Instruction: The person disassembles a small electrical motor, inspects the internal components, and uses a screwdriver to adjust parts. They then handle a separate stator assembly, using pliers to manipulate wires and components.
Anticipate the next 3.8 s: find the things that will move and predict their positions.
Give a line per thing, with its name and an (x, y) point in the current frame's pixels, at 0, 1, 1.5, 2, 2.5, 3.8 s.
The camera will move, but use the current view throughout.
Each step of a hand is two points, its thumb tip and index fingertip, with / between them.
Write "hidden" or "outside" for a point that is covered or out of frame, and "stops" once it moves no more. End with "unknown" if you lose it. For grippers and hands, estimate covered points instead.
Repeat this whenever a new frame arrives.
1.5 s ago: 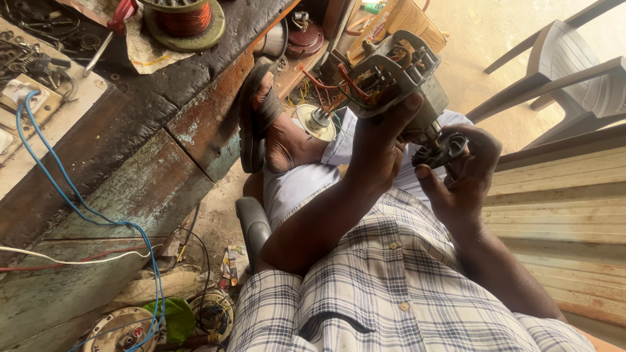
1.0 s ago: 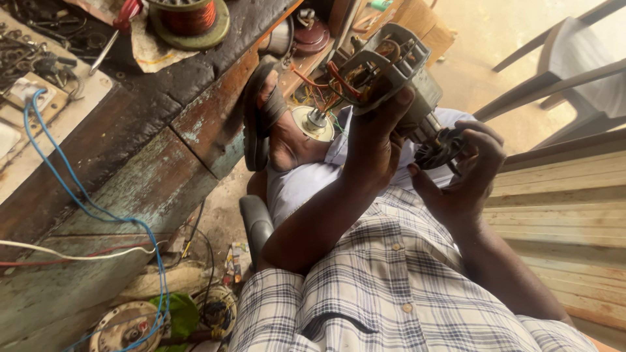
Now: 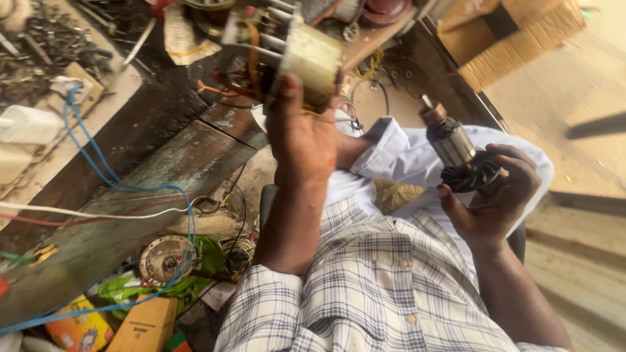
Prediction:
motor stator with metal frame and copper coils: (289, 61) outside outside outside outside outside
motor rotor with black fan: (453, 147) outside outside outside stops
white rotary switch plate with coloured wires: (260, 117) (227, 7) stops
left hand: (288, 87)/(285, 50) outside outside outside outside outside
right hand: (441, 188)/(501, 160) outside outside outside (401, 5)/outside (378, 20)/outside

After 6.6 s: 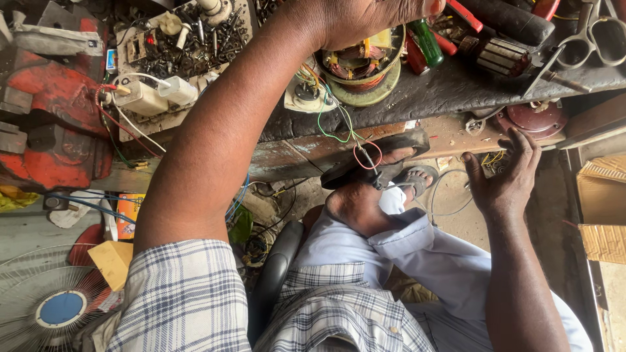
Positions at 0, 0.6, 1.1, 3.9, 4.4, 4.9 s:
right hand: (460, 150)/(513, 122) (456, 151)/(506, 120) (458, 157)/(505, 125) (459, 163)/(502, 132) (461, 158)/(506, 122) (462, 151)/(512, 119)

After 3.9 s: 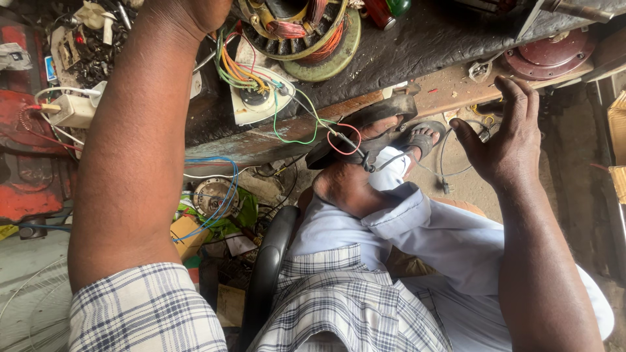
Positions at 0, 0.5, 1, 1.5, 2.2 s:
right hand: (454, 125)/(502, 81) (453, 119)/(505, 68) (453, 112)/(512, 62) (451, 116)/(501, 71) (450, 122)/(493, 80)

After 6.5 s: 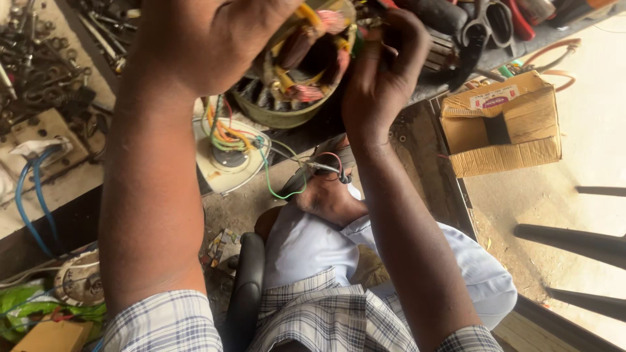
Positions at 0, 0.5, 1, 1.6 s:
motor stator with metal frame and copper coils: hidden hidden (295, 44) outside
green-handled screwdriver with yellow shaft: hidden hidden (373, 42) (355, 25)
right hand: (375, 25)/(393, 4) (335, 37)/outside (373, 59)/(390, 37) (341, 61)/(350, 36)

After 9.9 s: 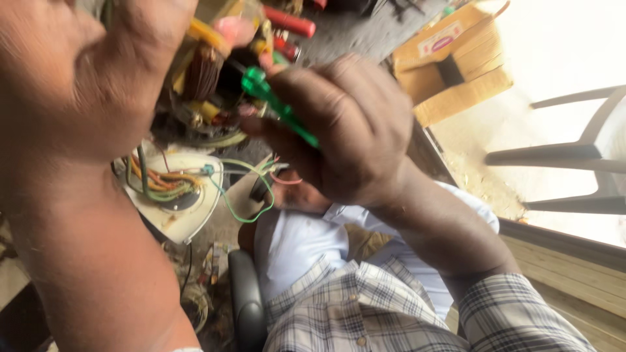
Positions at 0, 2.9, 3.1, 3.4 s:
motor stator with metal frame and copper coils: (210, 54) (293, 80) (283, 69) (252, 54)
small bright green screwdriver: (274, 101) hidden (328, 22) (324, 8)
left hand: (173, 42)/(159, 30) (258, 97)/(246, 35) (242, 56)/(236, 23) (241, 110)/outside
right hand: (258, 116)/(283, 80) (316, 51)/(321, 18) (313, 46)/outside (309, 41)/outside

